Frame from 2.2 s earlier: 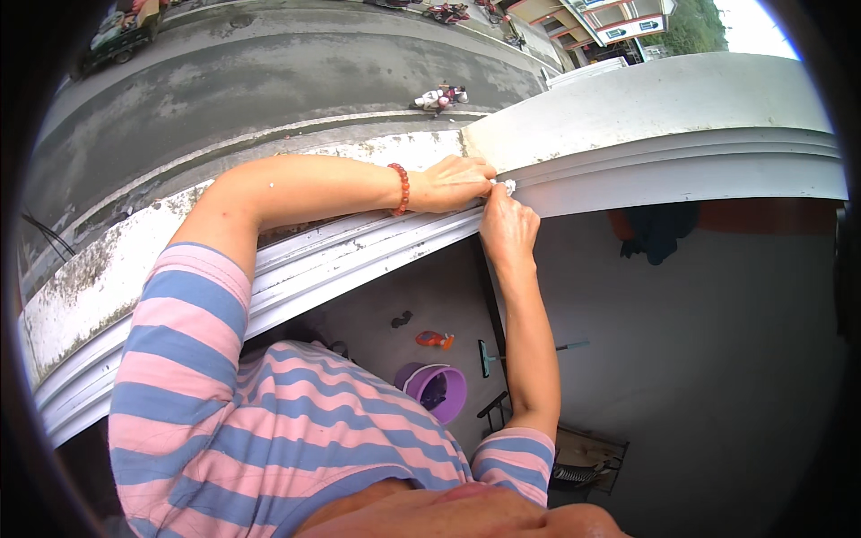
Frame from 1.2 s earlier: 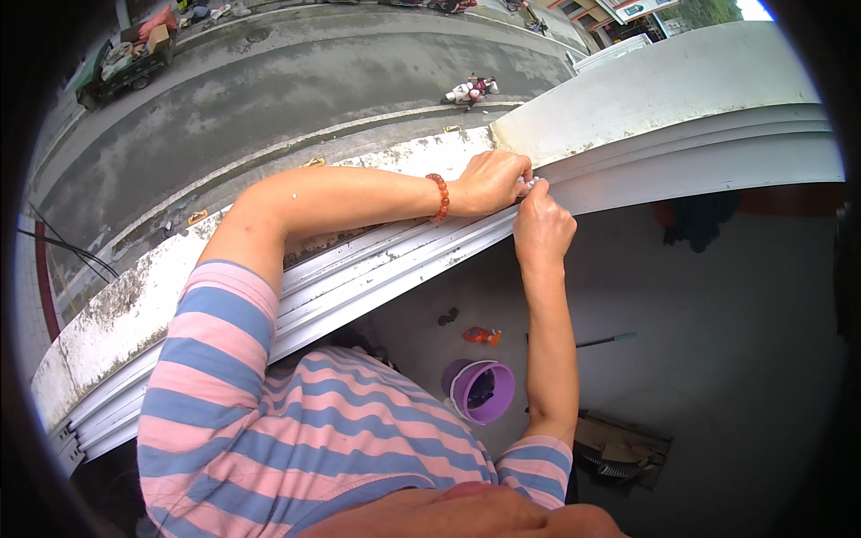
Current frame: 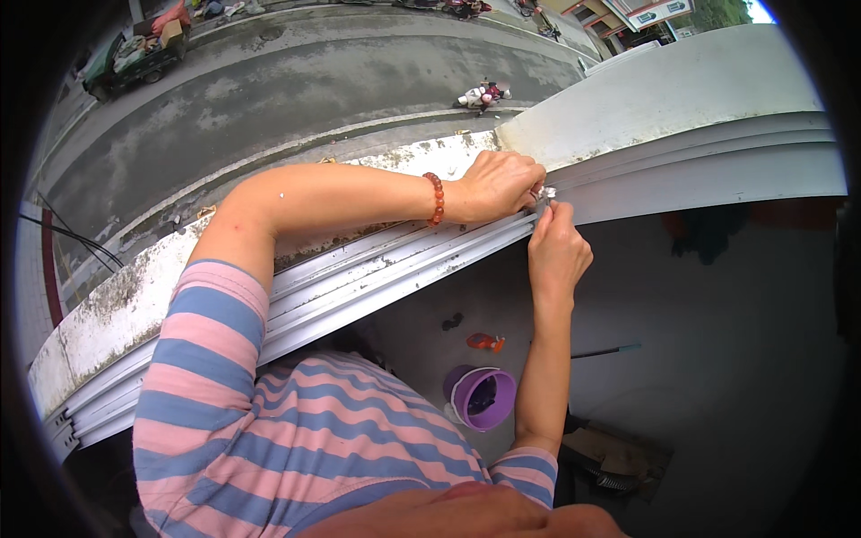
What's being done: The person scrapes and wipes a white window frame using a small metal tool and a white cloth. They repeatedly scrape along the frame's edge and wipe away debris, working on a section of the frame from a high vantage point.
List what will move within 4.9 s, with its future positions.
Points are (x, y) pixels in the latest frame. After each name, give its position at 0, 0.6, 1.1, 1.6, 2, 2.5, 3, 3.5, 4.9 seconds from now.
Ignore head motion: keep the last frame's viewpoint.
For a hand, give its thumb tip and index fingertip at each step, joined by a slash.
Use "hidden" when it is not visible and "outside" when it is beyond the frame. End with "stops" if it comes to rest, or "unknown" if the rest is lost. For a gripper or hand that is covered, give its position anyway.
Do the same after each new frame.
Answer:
small white cloth: (545, 195) hidden hidden (481, 211) (551, 191) (571, 175) (567, 178) (550, 191) (552, 176)
metal tweezers: (549, 202) hidden hidden (540, 245) (552, 246) (566, 194) (555, 189) hidden hidden
left hand: (531, 202)/(531, 186) (527, 191)/(522, 187) (504, 207)/(505, 200) (472, 194)/(476, 190) (526, 185)/(522, 174) (553, 186)/(551, 176) (548, 188)/(547, 178) (533, 197)/(529, 192) (531, 185)/(523, 178)
right hand: (547, 209)/(554, 213) (528, 202)/(532, 201) (515, 219)/(522, 219) (550, 256)/(550, 250) (556, 261)/(558, 256) (559, 202)/(567, 205) (554, 197)/(561, 203) (538, 208)/(544, 209) (532, 189)/(541, 195)

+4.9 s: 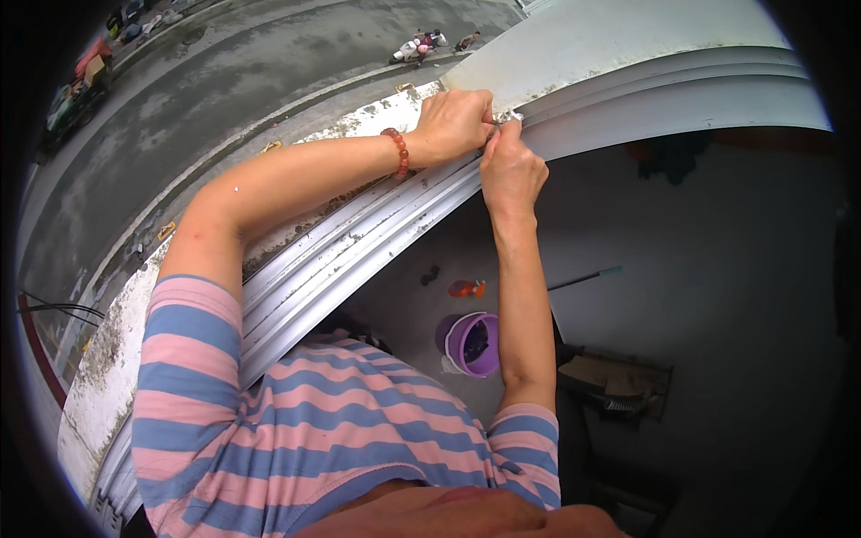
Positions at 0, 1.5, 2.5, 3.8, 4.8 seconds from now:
small white cloth: (507, 117) (477, 136) (468, 139) (493, 132) hidden
left hand: (487, 129)/(477, 123) (464, 135)/(465, 115) (444, 141)/(446, 139) (485, 140)/(476, 127) (469, 131)/(469, 124)
right hand: (489, 132)/(499, 137) (496, 152)/(507, 156) (482, 140)/(485, 145) (501, 143)/(509, 149) (476, 137)/(484, 143)

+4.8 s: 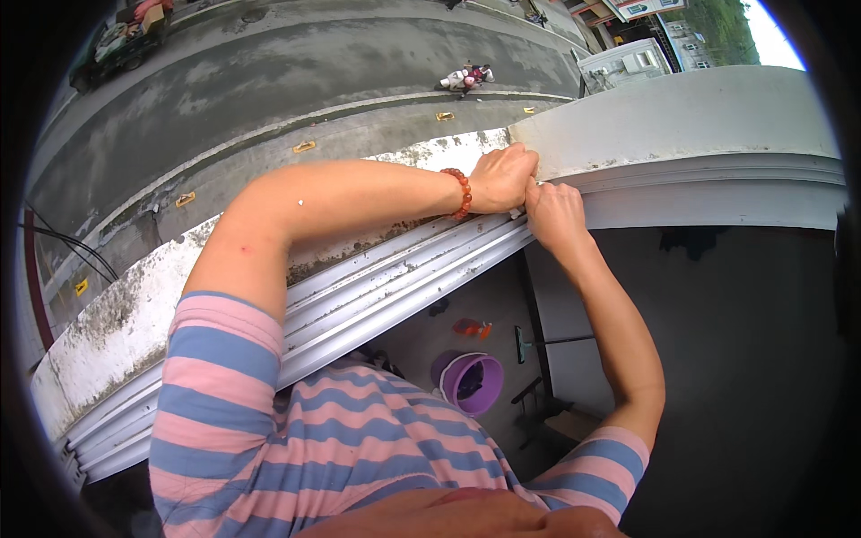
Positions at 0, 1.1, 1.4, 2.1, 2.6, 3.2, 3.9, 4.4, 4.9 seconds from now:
small white cloth: hidden (513, 198) (513, 197) (518, 188) (530, 189) (526, 191) (500, 203) (511, 199) (521, 196)
metal tweezers: hidden hidden hidden (549, 227) (534, 204) (536, 211) (537, 220) (541, 204) (535, 203)
left hand: (524, 183)/(525, 176) (511, 190)/(514, 180) (508, 190)/(513, 184) (507, 179)/(508, 174) (511, 187)/(515, 181) (505, 198)/(505, 190) (466, 212)/(472, 208) (483, 202)/(493, 199) (501, 197)/(509, 192)
right hand: (529, 190)/(534, 197) (535, 200)/(538, 201) (528, 195)/(536, 196) (559, 235)/(561, 233) (537, 211)/(545, 220) (530, 193)/(540, 200) (540, 227)/(546, 228) (543, 211)/(549, 215) (539, 207)/(548, 216)

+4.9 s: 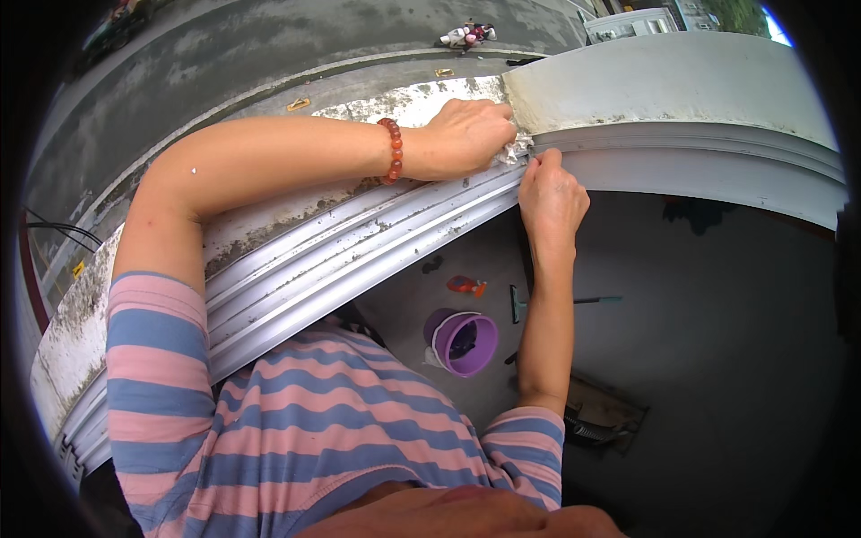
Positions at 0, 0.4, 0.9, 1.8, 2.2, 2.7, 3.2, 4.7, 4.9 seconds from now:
small white cloth: (515, 148) (519, 147) (514, 149) (514, 146) (496, 145) (508, 134) (528, 165) (497, 173) (529, 171)
metal tweezers: (531, 156) (529, 151) hidden hidden hidden (563, 130) hidden (523, 258) (554, 241)
left hand: (492, 149)/(502, 144) (481, 152)/(508, 147) (478, 152)/(492, 150) (475, 145)/(495, 144) (460, 143)/(462, 140) (488, 127)/(488, 120) (506, 164)/(507, 159) (475, 164)/(480, 164) (505, 162)/(514, 157)
right hand: (535, 161)/(545, 172) (530, 159)/(540, 169) (531, 148)/(539, 156) (539, 150)/(541, 155) (532, 142)/(531, 142) (581, 133)/(588, 138) (553, 187)/(555, 187) (529, 273)/(529, 266) (558, 259)/(559, 250)

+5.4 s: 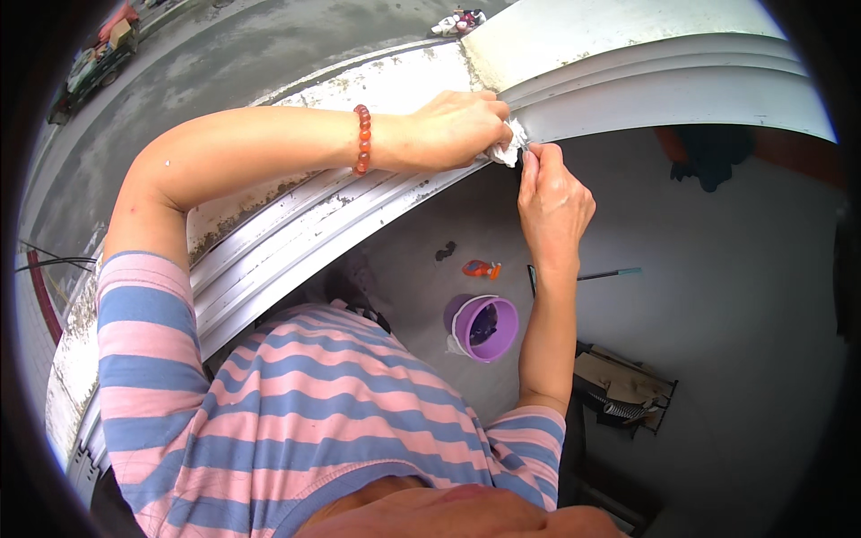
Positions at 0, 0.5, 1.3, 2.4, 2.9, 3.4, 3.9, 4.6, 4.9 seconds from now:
small white cloth: (509, 144) (509, 145) (481, 166) (517, 139) (481, 163) (525, 147) (509, 136) (510, 128) (505, 127)
metal tweezers: (525, 147) (520, 150) (514, 154) hidden (512, 168) (507, 213) (496, 229) (492, 213) (477, 219)
left hand: (469, 142)/(496, 142) (474, 148)/(492, 148) (441, 171)/(451, 167) (480, 156)/(501, 151) (462, 160)/(466, 152) (505, 142)/(514, 135) (486, 124)/(495, 113) (480, 128)/(504, 123) (477, 125)/(506, 127)
right hand: (532, 154)/(539, 157) (530, 155)/(534, 153) (520, 159)/(530, 163) (525, 147)/(535, 154) (529, 178)/(538, 185) (518, 227)/(519, 226) (508, 244)/(510, 240) (500, 230)/(504, 223) (487, 235)/(489, 227)

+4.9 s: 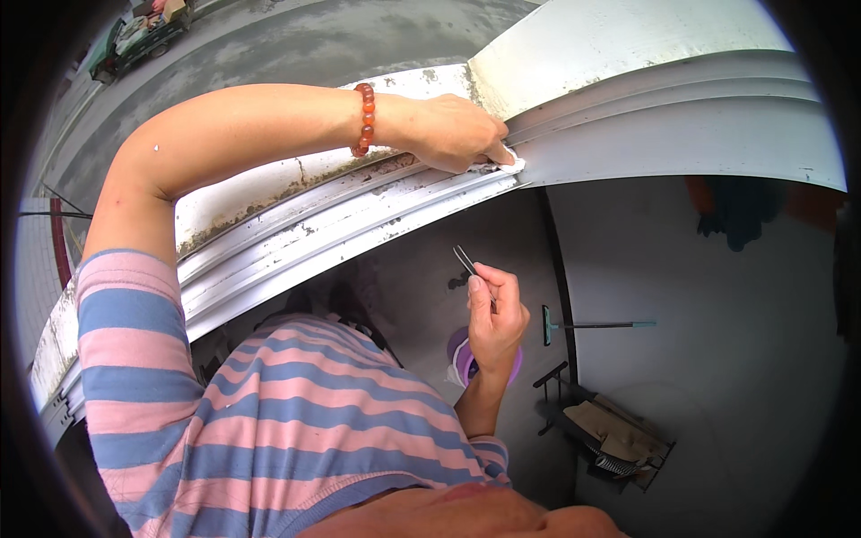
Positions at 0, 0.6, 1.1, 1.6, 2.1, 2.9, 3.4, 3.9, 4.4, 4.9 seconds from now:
small white cloth: (509, 163) (479, 170) (499, 157) (509, 163) (496, 163) (471, 162) (497, 159) (444, 169) (506, 158) (503, 163)
metal tweezers: (465, 261) (475, 264) (503, 170) (517, 168) (507, 171) (489, 176) (484, 170) (479, 164) (524, 146) hidden
left hand: (477, 158)/(510, 162) (456, 159)/(471, 158) (471, 167)/(487, 155) (490, 156)/(496, 150) (477, 157)/(488, 156) (427, 181)/(451, 172) (477, 148)/(490, 142) (413, 159)/(420, 155) (474, 150)/(492, 144) (478, 151)/(484, 146)
right hand: (473, 279)/(477, 271) (481, 282)/(488, 274) (519, 184)/(523, 197) (528, 182)/(529, 183) (525, 164)/(527, 164) (491, 189)/(502, 195) (521, 153)/(529, 159) (498, 163)/(503, 167) (535, 141)/(544, 139) (542, 160)/(540, 159)

